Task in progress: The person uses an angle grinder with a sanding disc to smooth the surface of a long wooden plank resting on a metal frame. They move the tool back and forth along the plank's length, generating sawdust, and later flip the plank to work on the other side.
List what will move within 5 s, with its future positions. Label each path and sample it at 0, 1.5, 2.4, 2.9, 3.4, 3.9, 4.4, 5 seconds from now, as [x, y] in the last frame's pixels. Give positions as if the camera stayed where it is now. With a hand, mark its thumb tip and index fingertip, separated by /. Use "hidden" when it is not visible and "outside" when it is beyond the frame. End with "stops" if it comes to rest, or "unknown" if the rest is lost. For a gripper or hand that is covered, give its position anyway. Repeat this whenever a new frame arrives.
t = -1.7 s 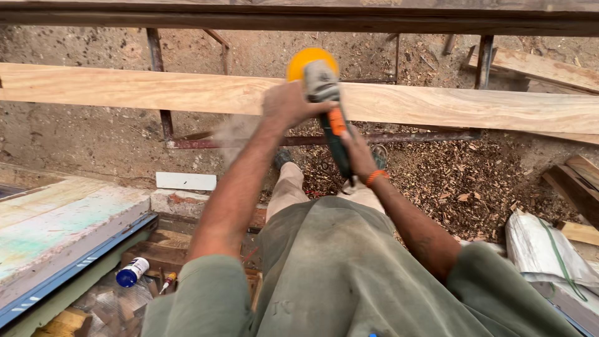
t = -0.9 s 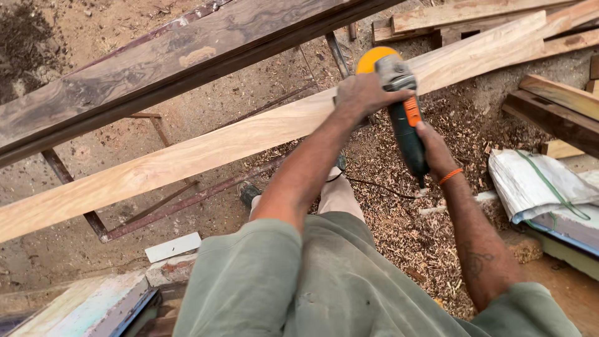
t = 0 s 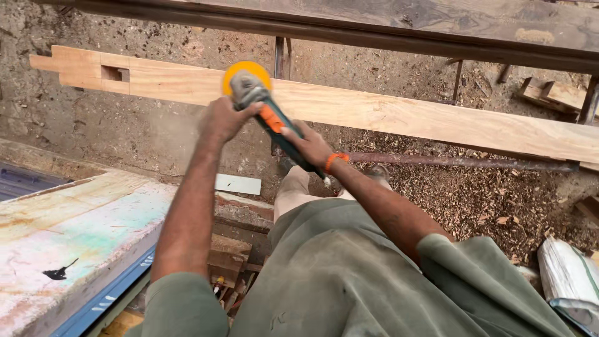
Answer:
angle grinder with yellow sanding disc: [265, 112] [214, 105] [297, 122] [241, 110] [293, 119] [398, 148] [243, 114] [185, 91]
left hand: [268, 108]/[248, 114] [209, 106]/[196, 115] [296, 123]/[275, 122] [240, 112]/[224, 116] [290, 118]/[269, 119] [403, 146]/[376, 131] [238, 116]/[220, 119] [181, 89]/[173, 99]
right hand: [288, 131]/[290, 125] [205, 115]/[230, 99] [292, 131]/[309, 119] [240, 122]/[259, 106] [283, 127]/[304, 117] [390, 150]/[397, 146] [236, 124]/[256, 111] [177, 102]/[203, 90]

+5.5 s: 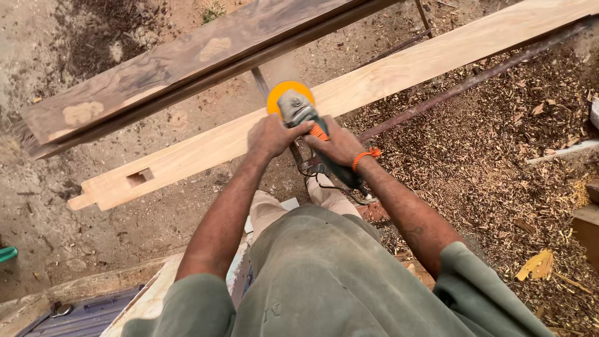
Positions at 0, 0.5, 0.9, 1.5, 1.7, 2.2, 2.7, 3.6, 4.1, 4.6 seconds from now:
angle grinder with yellow sanding disc: [313, 128] [415, 118] [276, 172] [129, 240] [170, 237] [332, 174] [431, 108] outside outside [485, 86]
long pale wooden plank: [421, 62] [421, 62] [421, 62] [421, 62] [421, 62] [421, 62] [421, 62] [417, 57] [390, 75] [400, 69]
left hand: [312, 129]/[286, 136] [421, 116]/[386, 111] [274, 176]/[254, 177] [122, 246]/[130, 247] [165, 245]/[168, 235] [340, 185]/[310, 173] [426, 121]/[395, 114] [384, 107]/[372, 57] [369, 110]/[357, 63] [385, 103]/[380, 54]
right hand: [307, 140]/[322, 124] [408, 123]/[413, 116] [276, 179]/[286, 166] [145, 257]/[137, 222] [185, 250]/[164, 221] [338, 194]/[341, 159] [422, 132]/[439, 102] outside outside [490, 109]/[501, 75]

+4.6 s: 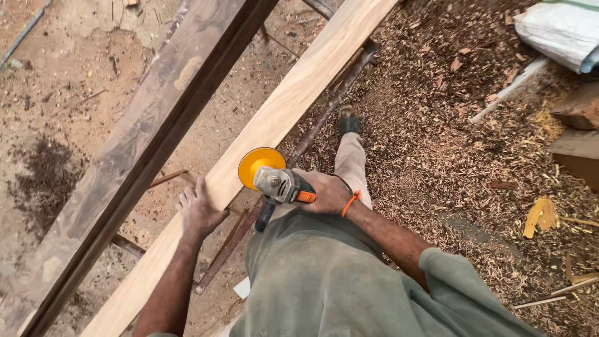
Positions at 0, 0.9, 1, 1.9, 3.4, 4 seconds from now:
angle grinder with yellow sanding disc: [285, 185] [271, 215] [254, 227] [227, 243] [202, 293] outside
long pale wooden plank: [234, 170] [207, 242] stops
left hand: [227, 214]/[200, 177] [266, 232]/[250, 228] [251, 241]/[240, 238] [234, 251]/[228, 250] [196, 308]/[199, 297] outside
right hand: [300, 204]/[297, 167] [280, 231]/[278, 196] [266, 243]/[265, 209] [231, 264]/[224, 229] [208, 302]/[207, 275] outside/[163, 330]

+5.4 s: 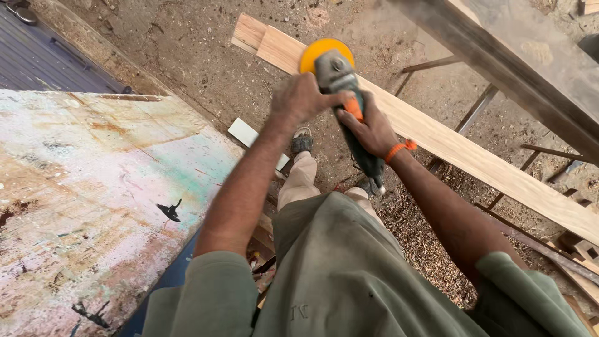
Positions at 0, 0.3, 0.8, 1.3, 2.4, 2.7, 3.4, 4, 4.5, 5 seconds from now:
angle grinder with yellow sanding disc: [346, 101] [302, 84] [342, 83] [403, 122] [342, 87] [424, 146] [330, 87] [441, 165] [469, 178] [348, 86]
left hand: [351, 102]/[314, 105] [308, 86]/[277, 92] [347, 85]/[315, 93] [408, 123]/[368, 117] [349, 83]/[312, 96] [434, 146]/[391, 144] [334, 83]/[300, 95] [452, 166]/[404, 156] [483, 185]/[441, 162] [354, 82]/[315, 78]
right hand: [341, 113]/[358, 94] [301, 99]/[320, 80] [343, 101]/[357, 88] [392, 129]/[404, 113] [370, 119]/[369, 95] [439, 180]/[440, 156] [353, 121]/[356, 97] [449, 198]/[457, 174] [462, 207]/[463, 191] [355, 117]/[364, 100]

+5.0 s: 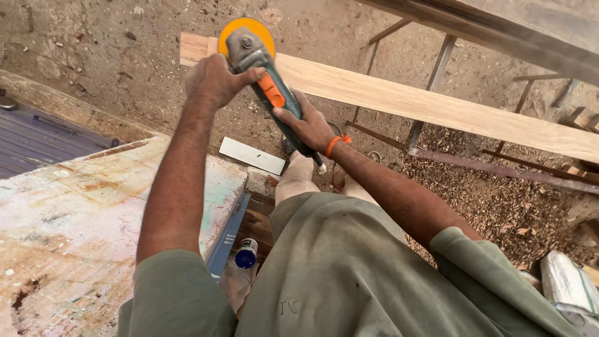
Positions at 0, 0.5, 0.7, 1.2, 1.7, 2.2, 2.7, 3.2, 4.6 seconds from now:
angle grinder with yellow sanding disc: [265, 82] [369, 115] [430, 123] [563, 169] [447, 141] [399, 113] [549, 168] outside outside
left hand: [266, 78]/[234, 84] [373, 115]/[336, 108] [439, 125]/[401, 114] [584, 171]/[541, 147] [457, 146]/[419, 137] [407, 119]/[373, 116] [560, 175]/[516, 159] outside/[596, 180] outside
right hand: [278, 111]/[290, 90] [379, 147]/[387, 124] [436, 156]/[438, 137] [551, 171]/[563, 165] [439, 154]/[457, 138] [403, 132]/[414, 114] [542, 180]/[551, 165] outside outside

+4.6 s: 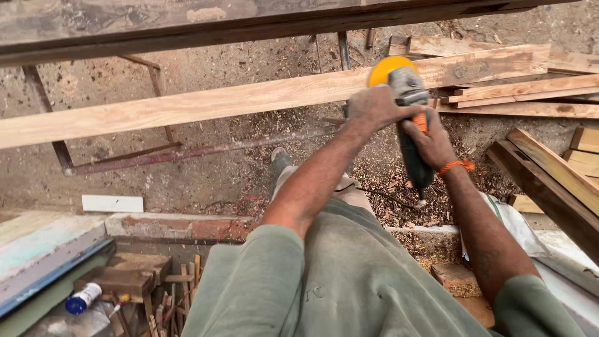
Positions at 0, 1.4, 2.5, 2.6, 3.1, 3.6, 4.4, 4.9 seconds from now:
angle grinder with yellow sanding disc: [412, 114] [483, 92] [370, 128] [433, 123] [414, 110] [497, 121] [422, 104] [423, 106]
left hand: [421, 115]/[382, 114] [495, 89]/[452, 88] [372, 127]/[346, 137] [439, 123]/[404, 126] [423, 111]/[391, 116] [512, 114]/[463, 109] [436, 103]/[400, 108] [432, 107]/[393, 112]
right hand: [403, 125]/[416, 114] [477, 101]/[484, 89] [380, 149]/[382, 117] [436, 144]/[443, 114] [427, 125]/[427, 104] [499, 127]/[506, 109] [431, 116]/[432, 99] [428, 121]/[430, 103]

